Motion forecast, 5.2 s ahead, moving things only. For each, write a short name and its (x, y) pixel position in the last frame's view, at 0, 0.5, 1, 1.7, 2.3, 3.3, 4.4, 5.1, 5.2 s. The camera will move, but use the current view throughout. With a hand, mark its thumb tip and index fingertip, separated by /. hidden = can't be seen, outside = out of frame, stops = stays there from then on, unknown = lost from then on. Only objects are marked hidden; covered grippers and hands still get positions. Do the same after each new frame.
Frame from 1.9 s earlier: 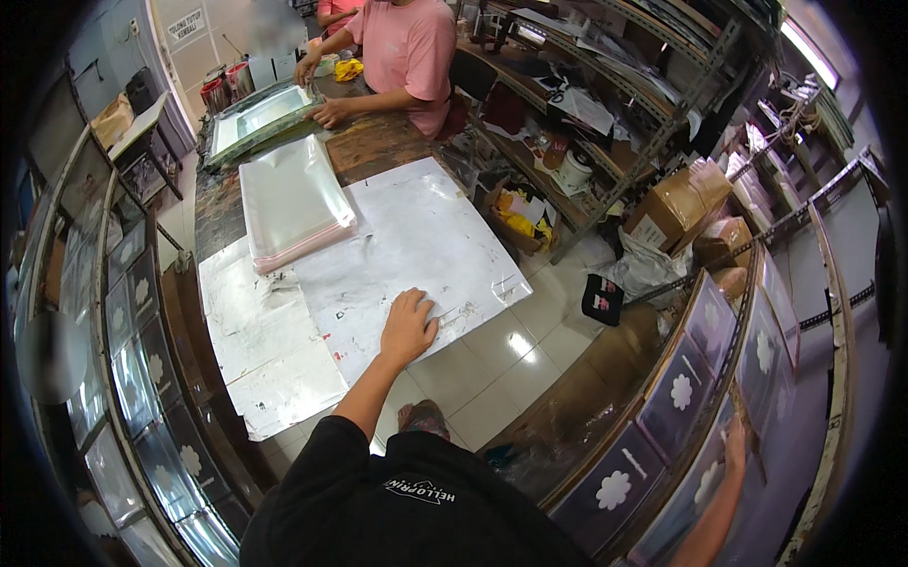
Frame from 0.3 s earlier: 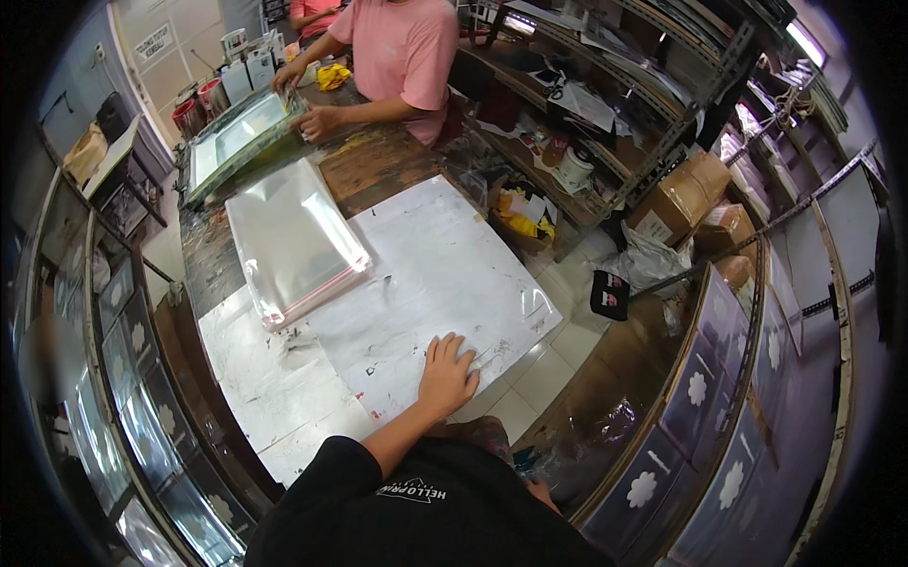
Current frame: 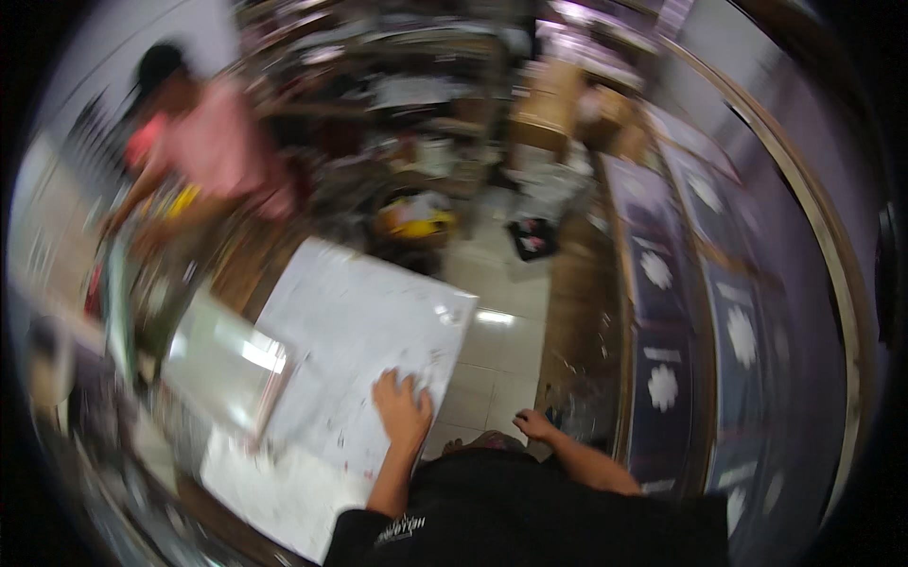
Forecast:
clear plastic bag with white flower print: hidden hidden (157, 320) (283, 330) (432, 374) (735, 300) (742, 338) stops
left hand: (427, 391)/(415, 377) (419, 393)/(408, 379) (343, 403)/(326, 390) (318, 378)/(317, 368) (480, 411)/(495, 383) (437, 373)/(438, 354) (441, 366)/(441, 353) stops
right hand: (515, 421)/(519, 417) (530, 445)/(536, 446) (525, 416)/(526, 416) (528, 423)/(528, 419) (488, 371)/(482, 359) (786, 361)/(802, 344) (768, 414)/(782, 414) (742, 409)/(748, 406) (744, 408)/(750, 405)

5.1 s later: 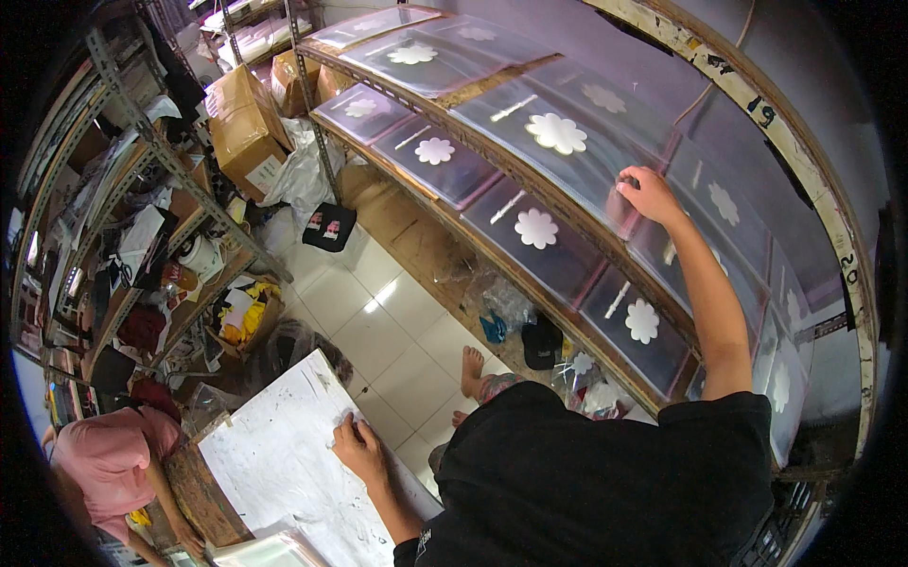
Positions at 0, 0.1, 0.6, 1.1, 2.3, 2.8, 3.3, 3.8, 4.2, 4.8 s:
clear plastic bag with white flower print: hidden hidden hidden hidden outside (247, 520) (252, 343) (270, 170) (395, 33) (490, 43)
left hand: (360, 423)/(349, 415) (361, 423)/(350, 414) (355, 427)/(345, 419) (345, 430)/(323, 434) (280, 492)/(255, 514) (278, 465)/(277, 466) (257, 307)/(225, 303) (222, 251)/(195, 254) (319, 312)/(310, 312) (348, 315)/(347, 318)
right hand: (621, 187)/(623, 178) (622, 184)/(624, 176) (443, 198)/(434, 183) (458, 322)/(459, 323) (412, 288)/(411, 285) (379, 310)/(380, 311) (287, 325)/(276, 324) (305, 128)/(284, 112) (472, 16)/(472, 7) (551, 68)/(560, 63)

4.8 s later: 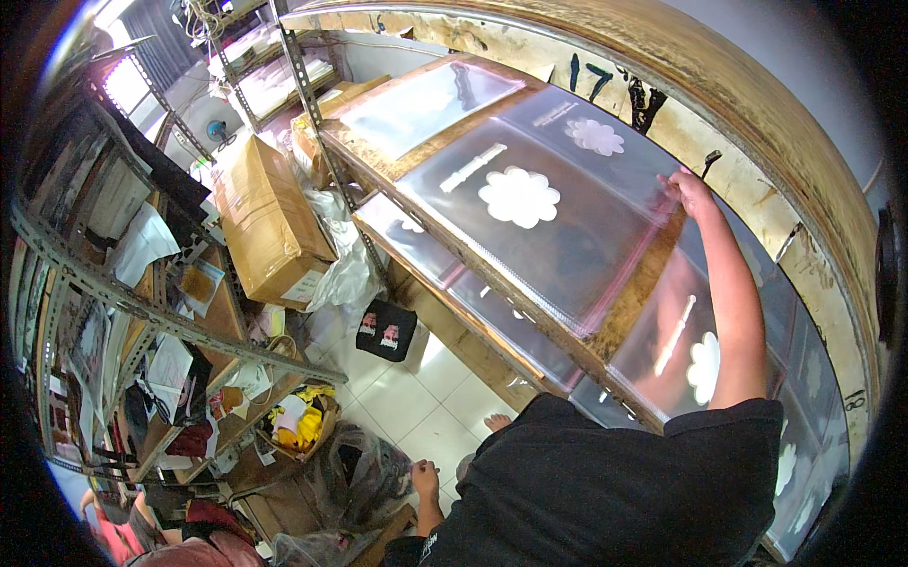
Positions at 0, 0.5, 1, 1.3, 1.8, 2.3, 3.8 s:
left hand: (430, 462)/(427, 460) (451, 470)/(448, 469) (446, 467)/(443, 465) (449, 470)/(447, 469) (449, 469)/(448, 467) (442, 464)/(433, 459) outside
right hand: (669, 180)/(673, 165) (666, 178)/(679, 161) (668, 174)/(680, 156) (666, 176)/(671, 158) (651, 197)/(649, 188) (590, 136)/(581, 122) (417, 562)/(399, 555)

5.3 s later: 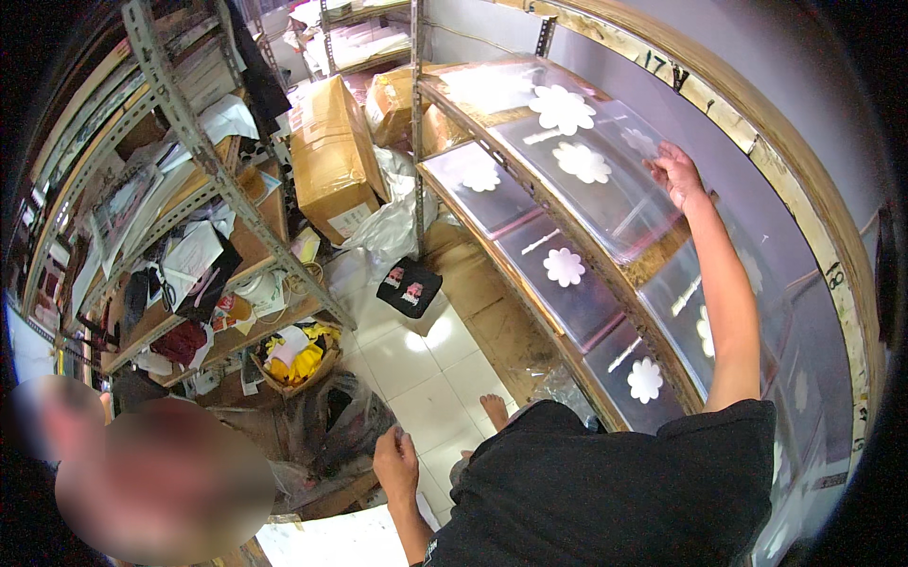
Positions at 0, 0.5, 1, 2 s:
clear plastic bag with white flower print: (563, 112) (581, 164) stops
left hand: (405, 437)/(393, 427) (433, 428)/(421, 417) (430, 434)/(418, 424) (433, 449)/(422, 439)
right hand: (654, 158)/(658, 141) (658, 202)/(674, 187) (662, 205)/(673, 185) (651, 219)/(649, 190)

